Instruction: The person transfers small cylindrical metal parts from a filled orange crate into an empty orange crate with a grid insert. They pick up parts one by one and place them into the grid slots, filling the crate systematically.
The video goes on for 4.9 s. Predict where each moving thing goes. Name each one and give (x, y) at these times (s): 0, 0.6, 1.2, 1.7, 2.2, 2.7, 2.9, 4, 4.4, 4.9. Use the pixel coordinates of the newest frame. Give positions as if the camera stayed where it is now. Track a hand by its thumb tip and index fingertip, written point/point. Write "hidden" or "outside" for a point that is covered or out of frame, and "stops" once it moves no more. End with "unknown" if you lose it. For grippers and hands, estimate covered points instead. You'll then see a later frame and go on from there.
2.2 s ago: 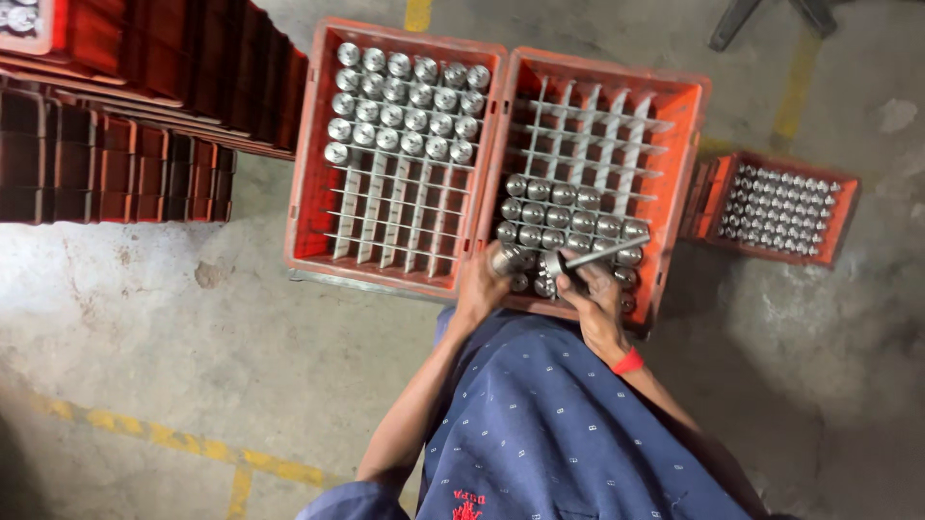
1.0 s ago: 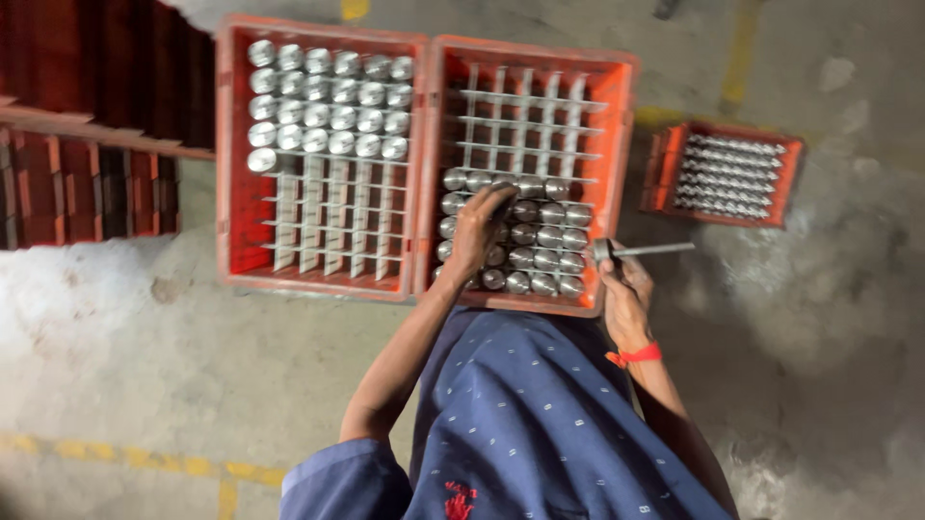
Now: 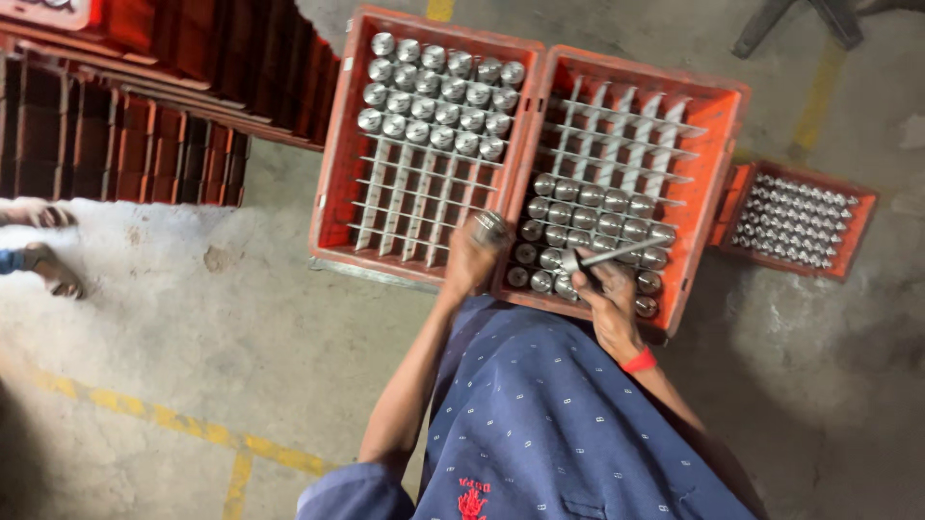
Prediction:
metal pin gauge with long handle: (606, 256) (666, 274) (716, 292) (637, 272) (603, 244) (611, 255) (678, 233) (634, 283) (616, 253) (654, 249)
steel cylindrical part: (488, 228) (600, 294) (668, 209) stops
steel cylindrical part: (491, 147) (491, 147) (491, 147) (491, 147) (520, 254) (559, 285) (555, 214) (548, 155) stops
steel cylindrical part: (467, 143) (467, 143) (467, 143) (467, 143) (467, 143) (467, 143) (467, 143) (446, 158) (542, 273) (570, 262)
left hand: (510, 233)/(503, 227) (617, 314)/(604, 286) (565, 216)/(582, 189) (501, 152)/(482, 123) (535, 262)/(528, 246) (578, 308)/(573, 281) (564, 229)/(556, 193) (469, 169)/(448, 141) (551, 284)/(543, 257) (588, 277)/(570, 242)
right hand: (573, 279)/(579, 250) (639, 293)/(642, 267) (677, 300)/(686, 277) (603, 289)/(613, 263) (567, 269)/(574, 239) (586, 285)/(582, 255) (635, 247)/(639, 226) (601, 294)/(609, 273) (581, 276)/(587, 247) (626, 264)/(629, 241)

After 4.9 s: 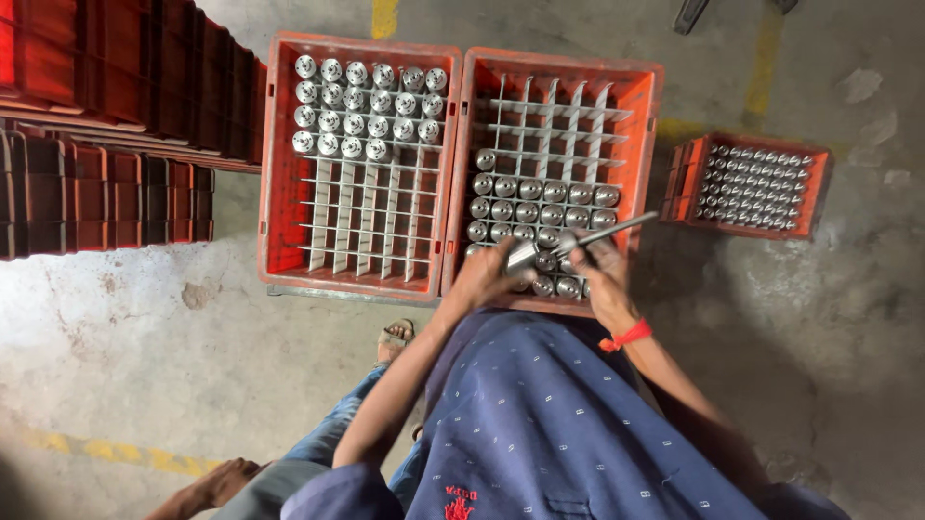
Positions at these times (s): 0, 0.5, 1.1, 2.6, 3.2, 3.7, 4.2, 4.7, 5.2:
metal pin gauge with long handle: (596, 235) (617, 247) (586, 266) (641, 255) (593, 265) (568, 253) (680, 234) (653, 267) (614, 268)
steel cylindrical part: (519, 259) (506, 156) stops
steel cylindrical part: (376, 150) (376, 150) (359, 161) (531, 158) stops
steel cylindrical part: (351, 147) (351, 147) (351, 147) (351, 147) (333, 162) (521, 280) (550, 194) (555, 159) (555, 159)
left hand: (535, 271)/(516, 239) (473, 173)/(483, 154) (376, 164)/(347, 146) (427, 163)/(420, 142) (352, 171)/(331, 151) (529, 294)/(524, 269) (557, 213)/(542, 174) (437, 165)/(441, 151) (321, 143)/(290, 118)
right hand: (570, 253)/(572, 231) (582, 261)/(587, 240) (556, 280)/(561, 258) (607, 269)/(610, 251) (560, 281)/(567, 258) (541, 281)/(542, 247) (643, 245)/(643, 226) (623, 280)/(623, 258) (583, 285)/(586, 261)

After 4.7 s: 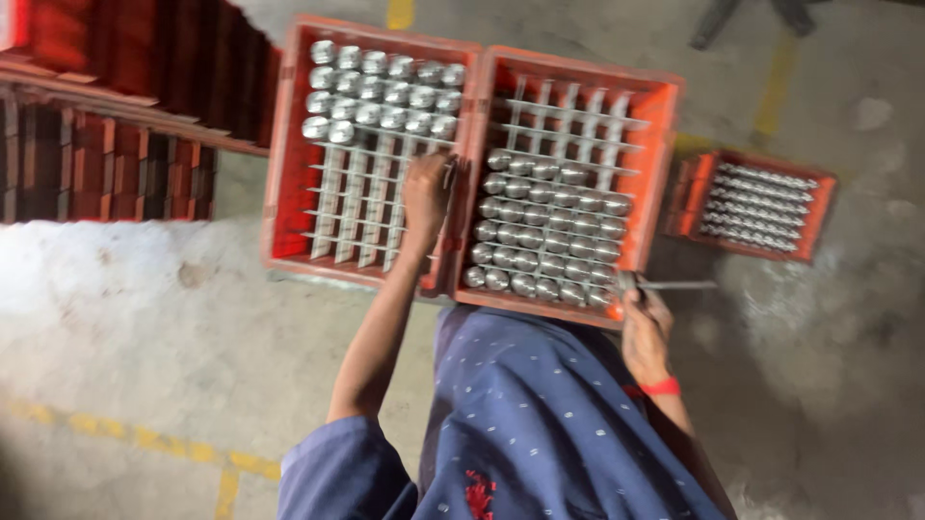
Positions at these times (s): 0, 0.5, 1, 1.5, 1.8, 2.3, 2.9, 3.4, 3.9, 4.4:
metal pin gauge with long handle: (658, 285) (619, 282) (560, 245) (592, 261) (652, 263) (680, 276) (626, 276) (578, 240) (621, 256) (687, 265)
steel cylindrical part: (341, 133) (327, 135) (484, 263) (544, 292) (575, 283) (594, 168) stops
steel cylindrical part: (315, 129) (315, 129) (315, 129) (315, 129) (315, 129) (315, 129) (306, 122) (493, 258) (551, 279) (624, 175)
left hand: (452, 168)/(458, 155) (338, 138)/(309, 111) (486, 274)/(481, 253) (555, 308)/(541, 285) (587, 299)/(573, 269) (554, 190)/(572, 166) (311, 126)/(286, 104) (500, 273)/(496, 248) (568, 302)/(560, 266) (589, 197)/(618, 166)
right hand: (628, 295)/(628, 273) (587, 297)/(592, 273) (529, 272)/(536, 241) (566, 293)/(567, 259) (620, 283)/(623, 257) (645, 287)/(650, 265) (595, 289)/(602, 264) (541, 271)/(550, 236) (593, 279)/(597, 249) (649, 274)/(655, 254)

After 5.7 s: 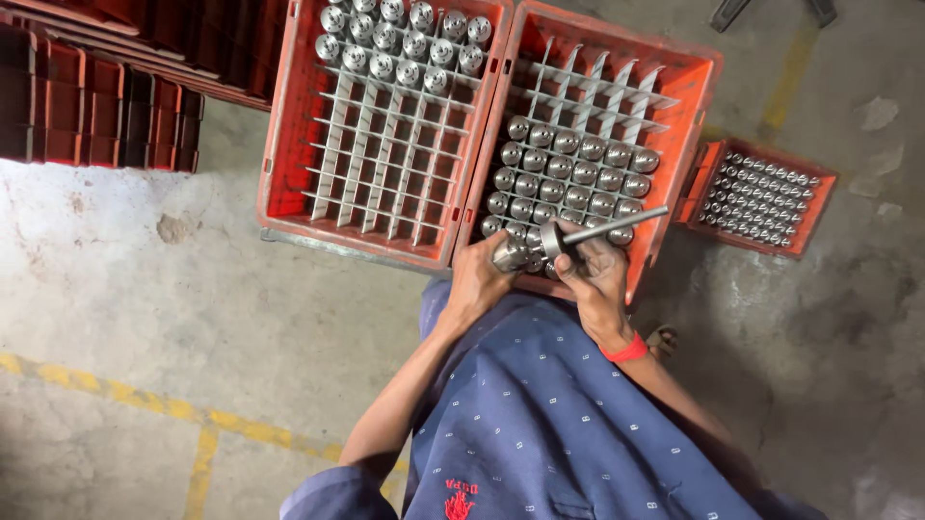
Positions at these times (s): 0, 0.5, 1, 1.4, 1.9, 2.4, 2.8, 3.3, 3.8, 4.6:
metal pin gauge with long handle: (594, 231) (602, 247) (679, 253) (657, 269) (635, 284) (589, 238) (609, 243) (683, 257) (665, 287) (588, 245)
steel cylindrical part: (510, 256) (546, 277) (531, 106) (518, 108) stops
steel cylindrical part: (435, 79) (435, 79) (435, 79) (435, 79) (429, 97) (524, 261) (548, 273) (531, 72) stops
steel cylindrical part: (408, 72) (408, 72) (408, 72) (408, 72) (408, 72) (408, 72) (408, 72) (408, 72) (405, 71) (487, 214)
left hand: (520, 267)/(514, 243) (562, 296)/(546, 272) (525, 106)/(544, 81) (453, 87)/(457, 60) (445, 103)/(415, 75) (526, 272)/(521, 252) (566, 292)/(552, 262) (534, 56)/(547, 48) (418, 78)/(398, 39) (513, 227)/(497, 216)
right hand: (553, 259)/(558, 224) (579, 277)/(575, 246) (641, 265)/(647, 241) (622, 274)/(626, 257) (600, 293)/(605, 273) (551, 264)/(560, 229) (586, 268)/(585, 239) (650, 268)/(655, 244) (629, 296)/(635, 273) (556, 265)/(565, 238)

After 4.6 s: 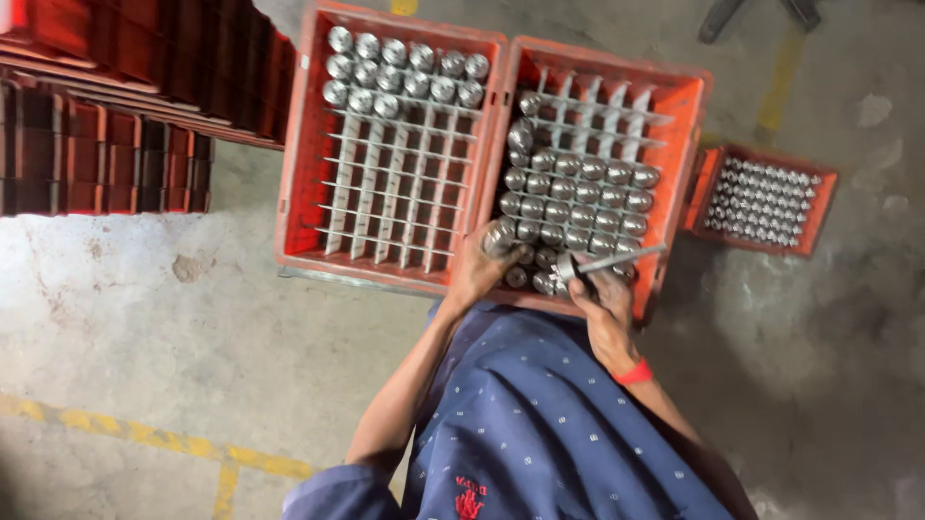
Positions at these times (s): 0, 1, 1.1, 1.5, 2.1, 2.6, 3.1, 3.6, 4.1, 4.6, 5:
metal pin gauge with long handle: (600, 263) (708, 252) (701, 256) (681, 277) (633, 284) (600, 264) (616, 278) (709, 251) (682, 269) (651, 281) (622, 279)
steel cylindrical part: (499, 238) (535, 99) (539, 72) stops
steel cylindrical part: (386, 105) (386, 105) (386, 105) (386, 105) (382, 98) (466, 210) (553, 295) (555, 243) (549, 131) stops
steel cylindrical part: (361, 100) (361, 100) (361, 100) (361, 100) (361, 100) (361, 100) (361, 100) (361, 100) (361, 100) (359, 90) (364, 129)
left hand: (526, 250)/(509, 240) (529, 122)/(532, 68) (538, 79)/(557, 22) (527, 139)/(542, 109) (405, 98)/(375, 66) (499, 223)/(485, 221) (554, 311)/(559, 278) (574, 267)/(553, 222) (519, 143)/(535, 111) (357, 84)/(348, 59) (406, 138)/(374, 114)
right hand: (571, 284)/(576, 257) (677, 261)/(677, 240) (668, 264)/(668, 244) (651, 290)/(652, 268) (599, 300)/(606, 275) (568, 286)/(572, 258) (587, 306)/(588, 266) (675, 266)/(677, 238) (655, 276)/(651, 258) (621, 294)/(623, 277) (593, 290)/(593, 267)

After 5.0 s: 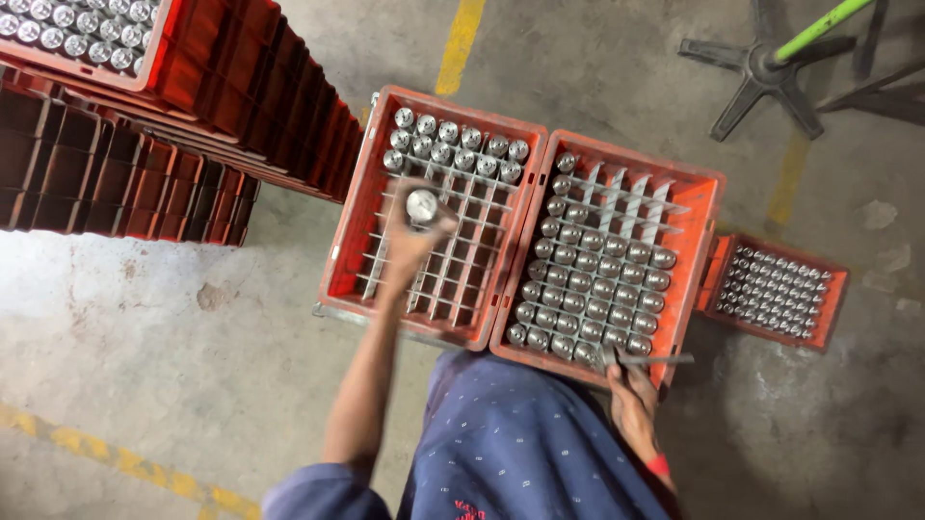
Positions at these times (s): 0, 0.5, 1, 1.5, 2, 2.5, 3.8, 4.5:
metal pin gauge with long handle: (640, 360) (627, 343) (693, 342) (715, 369) (685, 379) (646, 352) (715, 343) (726, 390)
steel cylindrical part: (422, 205) (558, 354) (575, 336) (582, 191) stops
steel cylindrical part: (393, 160) (393, 160) (393, 160) (393, 160) (391, 159) (467, 251) (605, 340) (594, 166)
left hand: (460, 218)/(435, 196) (562, 369)/(561, 344) (594, 358)/(579, 324) (559, 199)/(582, 170) (399, 157)/(380, 135) (445, 226)/(461, 227) (618, 362)/(610, 331) (507, 184)/(496, 161)
right hand: (612, 367)/(612, 344) (594, 367)/(597, 330) (655, 356)/(661, 329) (680, 374)/(687, 351) (653, 386)/(659, 366) (614, 363)/(619, 340) (679, 356)/(678, 332) (699, 394)/(697, 378)

